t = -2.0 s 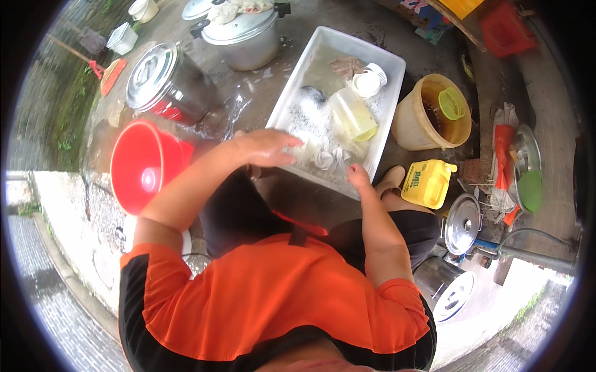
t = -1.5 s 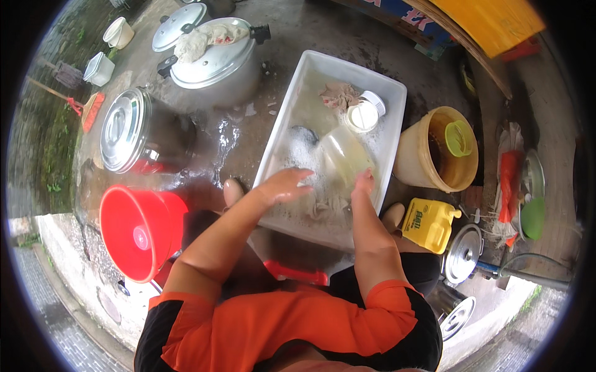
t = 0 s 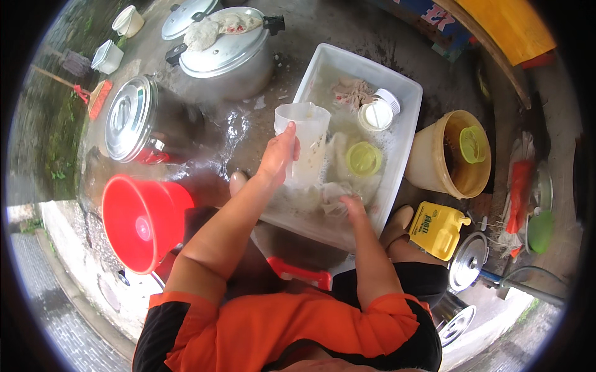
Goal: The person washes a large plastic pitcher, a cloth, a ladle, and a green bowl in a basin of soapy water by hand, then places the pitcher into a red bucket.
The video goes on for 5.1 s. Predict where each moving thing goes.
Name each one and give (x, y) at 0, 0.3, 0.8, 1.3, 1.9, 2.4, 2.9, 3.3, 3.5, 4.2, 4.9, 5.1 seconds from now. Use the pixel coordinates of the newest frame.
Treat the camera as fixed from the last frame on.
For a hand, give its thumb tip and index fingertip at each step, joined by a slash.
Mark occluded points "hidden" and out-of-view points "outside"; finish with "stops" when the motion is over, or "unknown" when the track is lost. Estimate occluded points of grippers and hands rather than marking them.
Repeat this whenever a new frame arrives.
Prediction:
translucent plastic pitcher: (302, 144) (288, 163) (236, 213) (199, 257) (253, 237) (310, 141) (340, 113) (166, 195) (144, 197) (225, 158) (410, 234) (480, 265)
white dishcloth: (331, 198) (351, 172) (362, 158) (343, 205) (326, 209) stops
left hand: (295, 129)/(301, 142) (319, 142)/(324, 151) (321, 147)/(321, 168) (312, 164)/(301, 174) (309, 195)/(291, 192) (296, 153)/(284, 163) (320, 166)/(308, 162) (332, 198)/(317, 194) (323, 192)/(308, 189) (214, 144)/(226, 145) (342, 174)/(335, 183) (386, 214)/(376, 212)
right hand: (340, 197)/(340, 192) (367, 174)/(362, 153) (372, 153)/(379, 141) (346, 206)/(355, 199) (362, 156)/(370, 152) (356, 203)/(351, 206) (345, 140)/(330, 133) (294, 154)/(285, 147) (293, 156)/(286, 147) (348, 153)/(342, 161) (460, 209)/(462, 214) (475, 206)/(471, 210)

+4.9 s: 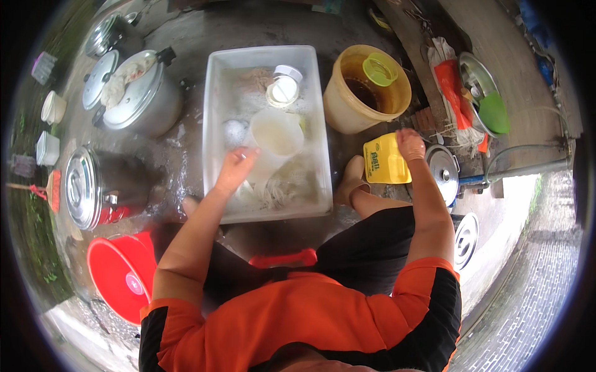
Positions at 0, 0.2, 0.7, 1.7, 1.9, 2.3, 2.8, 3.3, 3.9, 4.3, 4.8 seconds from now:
translucent plastic pitcher: (272, 142) (319, 152) (374, 143) (301, 141) (241, 141) (213, 147) (209, 129) (195, 143) (219, 154) (228, 169) (217, 161)
white dishcloth: (279, 191) (279, 191) (279, 191) (279, 191) (279, 191) (279, 191) (276, 192) (281, 155) (233, 146) (222, 149) (231, 181)
left hand: (255, 149)/(255, 160) (314, 164)/(305, 167) (386, 156)/(372, 157) (281, 163)/(276, 150) (218, 155)/(213, 141) (190, 149)/(186, 144) (181, 135)/(174, 128) (177, 138)/(169, 132) (207, 123)/(196, 134) (242, 138)/(234, 145) (210, 119)/(210, 128)
right hand: (396, 130)/(401, 134) (413, 122)/(412, 128) (399, 119)/(398, 124) (409, 116)/(410, 121) (412, 104)/(411, 106) (282, 158)/(283, 154) (283, 190)/(284, 190) (306, 144)/(305, 137) (251, 156)/(240, 143) (232, 142)/(234, 132) (217, 179)/(212, 162)

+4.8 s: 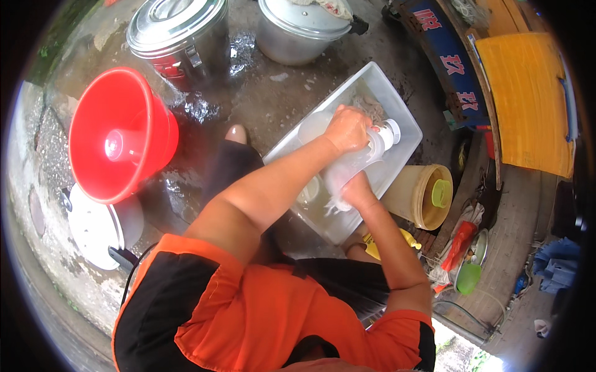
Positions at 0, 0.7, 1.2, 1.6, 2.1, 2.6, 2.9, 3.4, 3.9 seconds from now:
translucent plastic pitcher: (340, 153) (352, 160) (348, 161) (355, 168) (354, 167) (342, 162) (358, 167) (336, 161) (350, 155)
white dishcloth: (343, 181) (351, 176) (356, 177) (338, 143) (331, 141) (344, 175) (332, 141) (309, 147) (328, 129)
left hand: (373, 129)/(363, 131) (387, 141)/(375, 145) (382, 141)/(371, 145) (380, 159)/(374, 161) (383, 161)/(374, 163) (370, 142)/(362, 147) (373, 158)/(362, 162) (362, 137)/(354, 140) (379, 143)/(364, 146)
right hand: (335, 168)/(337, 150) (358, 148)/(345, 137) (341, 159)/(341, 142) (367, 149)/(356, 139) (359, 145)/(366, 144) (323, 155)/(327, 139) (352, 144)/(345, 130) (306, 162)/(309, 140) (355, 126)/(336, 115)

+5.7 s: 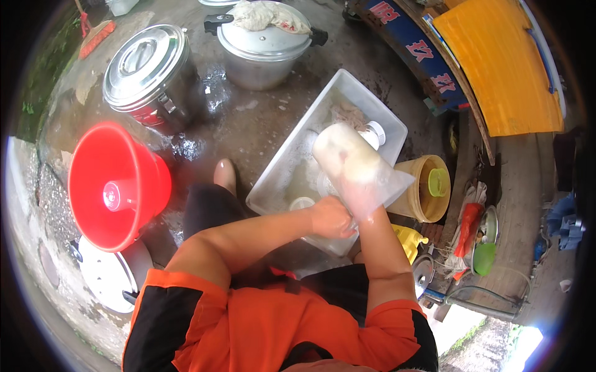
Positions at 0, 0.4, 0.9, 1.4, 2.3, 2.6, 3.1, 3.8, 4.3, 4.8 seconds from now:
translucent plastic pitcher: (359, 167) (351, 155) (349, 150) (337, 173) (340, 150) (332, 144) (341, 164) (334, 168) (330, 171) (324, 180)
white dishcloth: (346, 156) (323, 142) (346, 153) (318, 163) (374, 150) (363, 149) (385, 165) (367, 168) (406, 178) (350, 144)
left hand: (351, 230)/(334, 224) (362, 211)/(342, 209) (350, 202)/(333, 194) (347, 216)/(338, 210) (352, 192)/(342, 190) (345, 193)/(337, 190) (343, 166)/(339, 163) (351, 179)/(345, 177) (340, 160)/(344, 153) (333, 137)/(330, 135)
right hand: (356, 162)/(343, 154) (321, 151)/(314, 142) (341, 159)/(337, 147) (331, 148)/(321, 143) (376, 132)/(370, 127) (365, 135)/(354, 131) (383, 173)/(382, 153) (366, 169)/(371, 156) (419, 180)/(421, 160) (350, 157)/(362, 135)

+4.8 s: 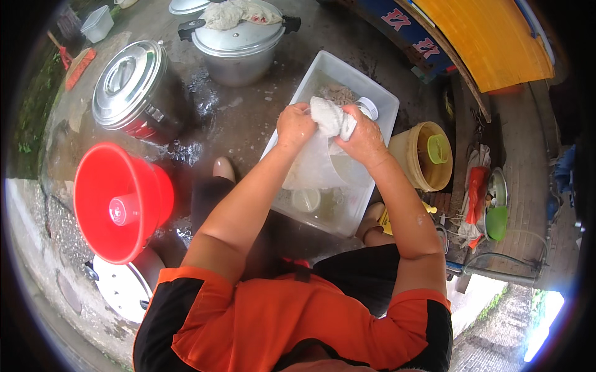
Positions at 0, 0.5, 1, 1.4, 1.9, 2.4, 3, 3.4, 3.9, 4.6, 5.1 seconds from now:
translucent plastic pitcher: (315, 160) (309, 142) (308, 138) (303, 138) (303, 140) (314, 146) (311, 155) (329, 163) (319, 150) (316, 136) (323, 139)
white dishcloth: (332, 119) (366, 130) (355, 131) (349, 135) (354, 142) (339, 149) (340, 160) (352, 163) (391, 127) (349, 152) (341, 173)
left hand: (316, 116)/(313, 115) (302, 111)/(302, 108) (303, 98)/(299, 108) (307, 101)/(301, 105) (309, 110)/(306, 107) (317, 102)/(314, 101) (330, 119)/(328, 117) (326, 118)/(324, 117) (311, 107)/(308, 107) (320, 95)/(303, 106) (303, 82)/(291, 97)
right hand: (336, 132)/(344, 108) (381, 123)/(391, 116) (382, 125)/(382, 128) (368, 120)/(365, 121) (363, 145)/(359, 125) (332, 166)/(328, 155) (336, 150)/(326, 141) (350, 173)/(347, 162) (465, 108)/(441, 92) (353, 139)/(349, 129) (339, 161)/(338, 150)

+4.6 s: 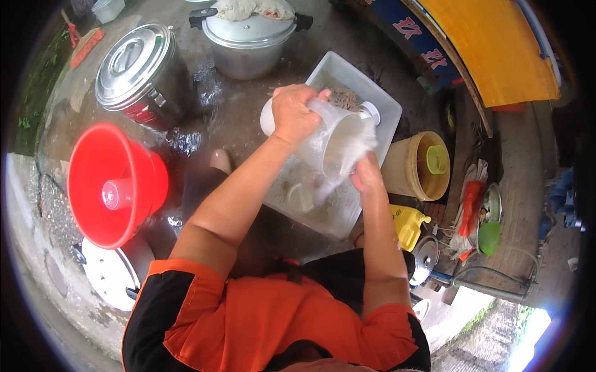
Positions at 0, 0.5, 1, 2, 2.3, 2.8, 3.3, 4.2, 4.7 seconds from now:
translucent plastic pitcher: (319, 135) (325, 138) (336, 113) (309, 140) (316, 110) (328, 117) (311, 138) (321, 155) (315, 145)
white dishcloth: (349, 153) (340, 174) (366, 159) (347, 179) (352, 146) (344, 136) (434, 123) (303, 141) (326, 157)
left hand: (326, 94)/(308, 103) (311, 79)/(296, 93) (294, 89)/(300, 90) (297, 102)/(304, 100) (290, 98)/(296, 100) (316, 119)/(315, 114) (305, 133)/(303, 120) (359, 143)/(340, 147) (346, 121)/(331, 128)
right hand: (354, 141)/(351, 131) (339, 162)/(339, 151) (355, 151)/(366, 132) (348, 138)/(340, 129) (343, 137)/(356, 115) (340, 131)/(342, 120) (532, 90)/(522, 73) (318, 129)/(304, 123) (333, 125)/(323, 118)

